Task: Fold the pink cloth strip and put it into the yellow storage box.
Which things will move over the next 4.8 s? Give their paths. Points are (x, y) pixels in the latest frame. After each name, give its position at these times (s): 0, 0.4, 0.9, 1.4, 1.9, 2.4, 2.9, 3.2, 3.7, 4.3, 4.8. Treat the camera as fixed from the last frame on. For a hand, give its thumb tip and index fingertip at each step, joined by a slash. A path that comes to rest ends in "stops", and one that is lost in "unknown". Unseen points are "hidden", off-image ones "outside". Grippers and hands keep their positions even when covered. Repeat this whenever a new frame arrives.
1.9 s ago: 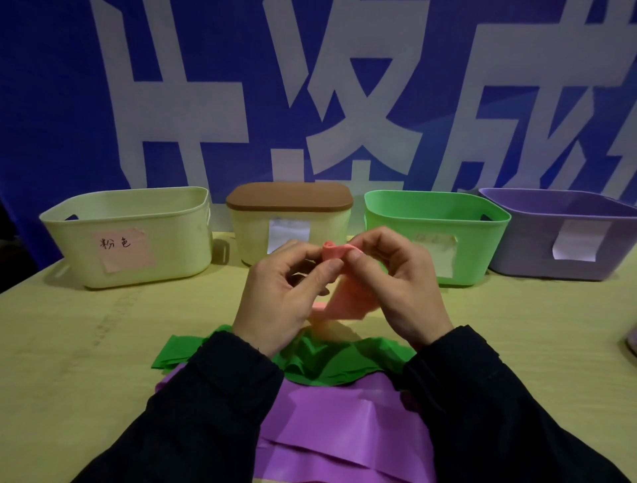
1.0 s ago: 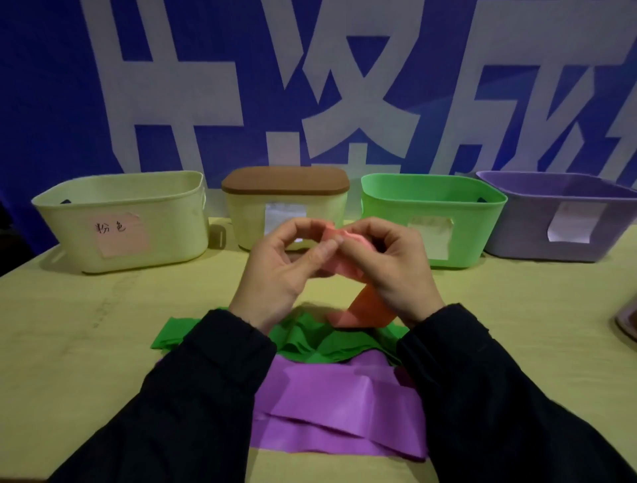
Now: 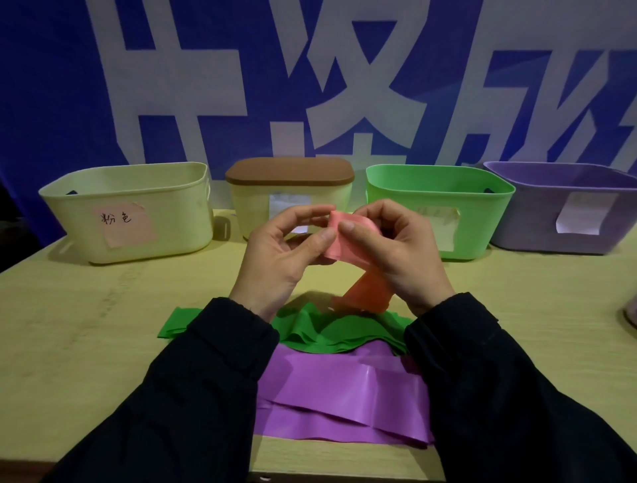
pink cloth strip: (356, 253) (356, 260) (353, 257) (344, 241) (340, 242) (356, 238) (350, 234) (342, 234) (349, 234) (353, 228) (354, 231)
left hand: (333, 234)/(335, 211) (330, 232)/(334, 207) (328, 232)/(333, 204) (322, 223)/(323, 203) (315, 227)/(319, 207) (293, 209)/(293, 185) (299, 222)/(295, 205) (293, 220)/(285, 204) (287, 219)/(289, 202) (298, 220)/(287, 203) (290, 220)/(301, 199)
right hand: (342, 227)/(348, 229) (338, 228)/(343, 232) (337, 230)/(345, 239) (347, 229)/(356, 238) (348, 239)/(355, 247) (374, 254)/(382, 250) (383, 238)/(386, 237) (376, 239)/(380, 232) (386, 230)/(383, 232) (399, 220)/(395, 224) (392, 224)/(388, 228)

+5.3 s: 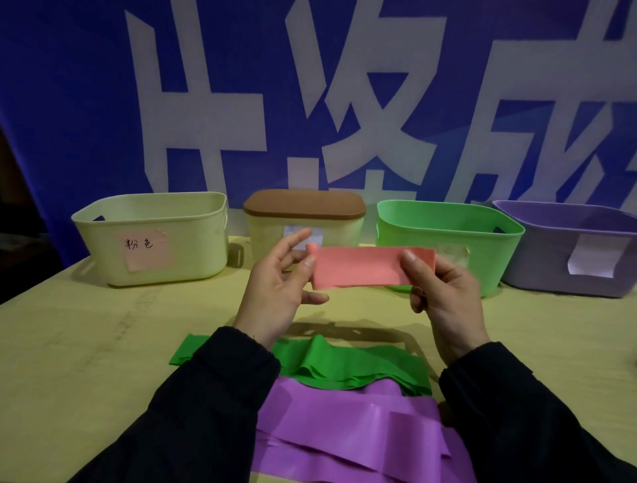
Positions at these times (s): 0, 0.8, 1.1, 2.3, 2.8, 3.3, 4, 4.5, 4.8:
pink cloth strip: (368, 267) (367, 266) (370, 270) (372, 272) (370, 274) (364, 275) (360, 281) stops
left hand: (312, 256)/(318, 235) (322, 258)/(316, 248) (325, 260)/(325, 247) (328, 267)/(331, 247) (335, 270)/(338, 257) (335, 270)/(334, 253) (341, 277)/(335, 262) (343, 277)/(347, 253) (348, 277)/(328, 260)
right hand: (409, 256)/(400, 262) (413, 254)/(405, 262) (410, 255)/(404, 266) (403, 258)/(394, 266) (397, 262)/(386, 266) (388, 265)/(380, 269) (378, 278)/(371, 278) (370, 281)/(365, 282) (377, 277)/(370, 275)

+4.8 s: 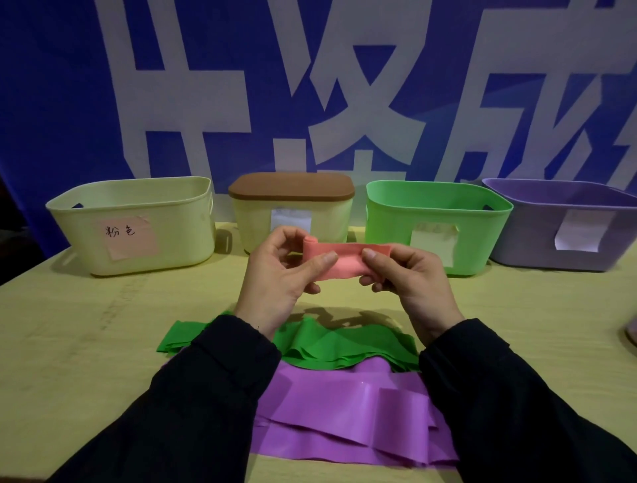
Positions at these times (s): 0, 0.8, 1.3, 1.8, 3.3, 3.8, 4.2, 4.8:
left hand: (335, 257)/(316, 241) (336, 255)/(326, 243) (332, 252)/(331, 236) (333, 254)/(332, 239) (334, 260)/(344, 244) (352, 269)/(334, 254) (343, 264)/(325, 254) (334, 269)/(349, 249)
right hand: (365, 256)/(359, 255) (370, 253)/(360, 257) (373, 253)/(366, 253) (366, 257)/(361, 258) (357, 264)/(357, 260) (355, 265)/(354, 264) (363, 262)/(358, 260) (345, 271)/(352, 271)

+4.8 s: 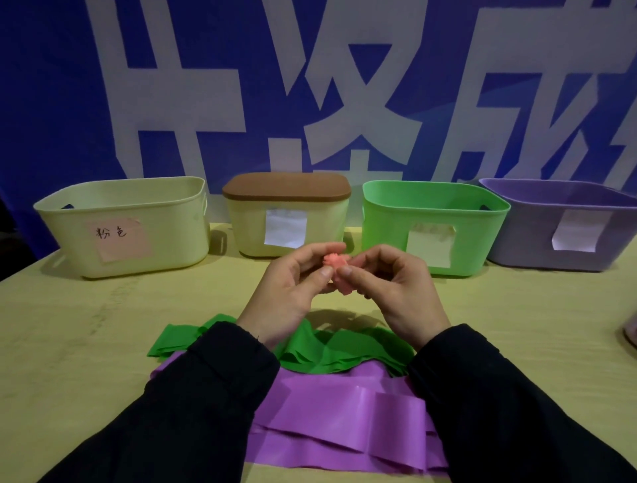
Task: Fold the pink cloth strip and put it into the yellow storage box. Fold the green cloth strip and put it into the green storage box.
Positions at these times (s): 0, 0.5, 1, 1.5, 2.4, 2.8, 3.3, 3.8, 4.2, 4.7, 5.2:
pink cloth strip: (338, 271) (334, 274) (311, 242) (175, 213) hidden hidden hidden hidden hidden hidden hidden
brown box lid: hidden hidden hidden hidden hidden hidden hidden outside outside outside (354, 136)
left hand: (330, 270)/(345, 250) (325, 259)/(327, 257) (300, 235)/(301, 230) (164, 208)/(169, 203) (121, 183)/(124, 187) (107, 165)/(112, 177) (178, 195)/(179, 207) (332, 195)/(335, 204) (630, 295)/(620, 290) (609, 293)/(597, 285) (261, 203)/(275, 197)
right hand: (341, 273)/(348, 273) (338, 269)/(334, 267) (314, 249)/(310, 241) (176, 211)/(180, 205) (136, 184)/(134, 187) (175, 177)/(172, 180) (190, 198)/(193, 202) (331, 217)/(332, 222) outside/(617, 297) outside (438, 42)/(460, 32)

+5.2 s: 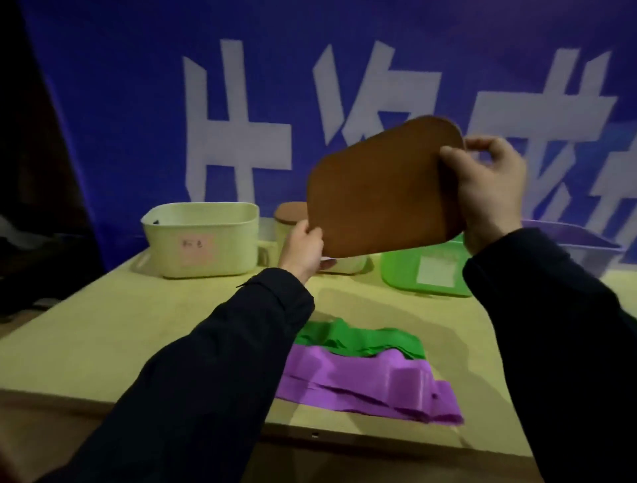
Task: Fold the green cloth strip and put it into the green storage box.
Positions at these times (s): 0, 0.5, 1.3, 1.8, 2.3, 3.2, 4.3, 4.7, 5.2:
green cloth strip: (348, 340) (348, 340) (348, 340) (348, 340) (348, 340) (348, 340) (307, 322) (383, 271) (389, 229)
brown box lid: (386, 189) (216, 193) (205, 213) (213, 215) (212, 213) (224, 206) stops
yellow storage box with pink label: (202, 242) (202, 242) (202, 242) (218, 253) (218, 252) (226, 235) stops
left hand: (316, 230)/(325, 226) (150, 197)/(146, 197) (160, 205)/(151, 212) (167, 209)/(161, 205) (188, 210)/(175, 210) (218, 232)/(211, 204) (286, 290)/(281, 293) (333, 203)/(336, 199) (350, 140)/(358, 122)
right hand: (444, 148)/(457, 143) (264, 193)/(271, 183) (229, 203)/(249, 221) (238, 207)/(254, 211) (208, 213)/(230, 223) (226, 232)/(221, 215) (328, 287)/(324, 288) (375, 227)/(356, 217) (369, 177)/(374, 169)

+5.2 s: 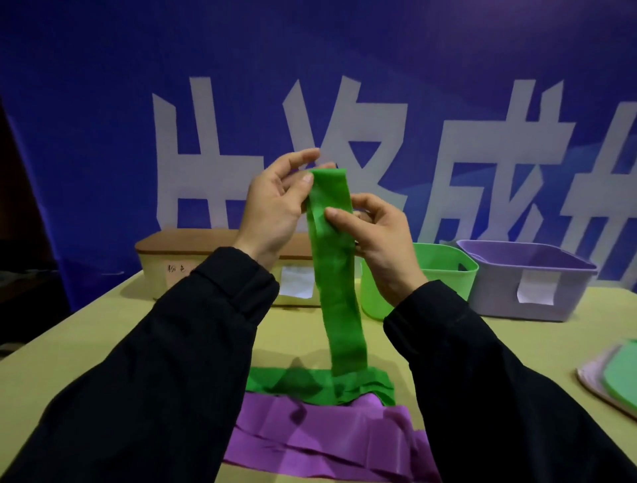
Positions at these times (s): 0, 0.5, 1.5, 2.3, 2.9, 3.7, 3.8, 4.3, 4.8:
green cloth strip: (336, 279) (320, 321) (330, 334) stops
left hand: (307, 176)/(315, 157) (313, 270)/(316, 263) (317, 286)/(332, 295) (317, 292)/(325, 282) (323, 294)/(326, 283) (323, 295)/(325, 290) (324, 295)/(323, 286) (320, 291)/(321, 284) (320, 283)/(325, 295)
right hand: (329, 213)/(335, 203) (325, 281)/(331, 280) (335, 286)/(333, 285) (337, 293)/(335, 286) (335, 294)/(331, 288) (330, 294)/(331, 292) (331, 292)/(330, 290) (333, 293)/(332, 290) (335, 292)/(336, 285)

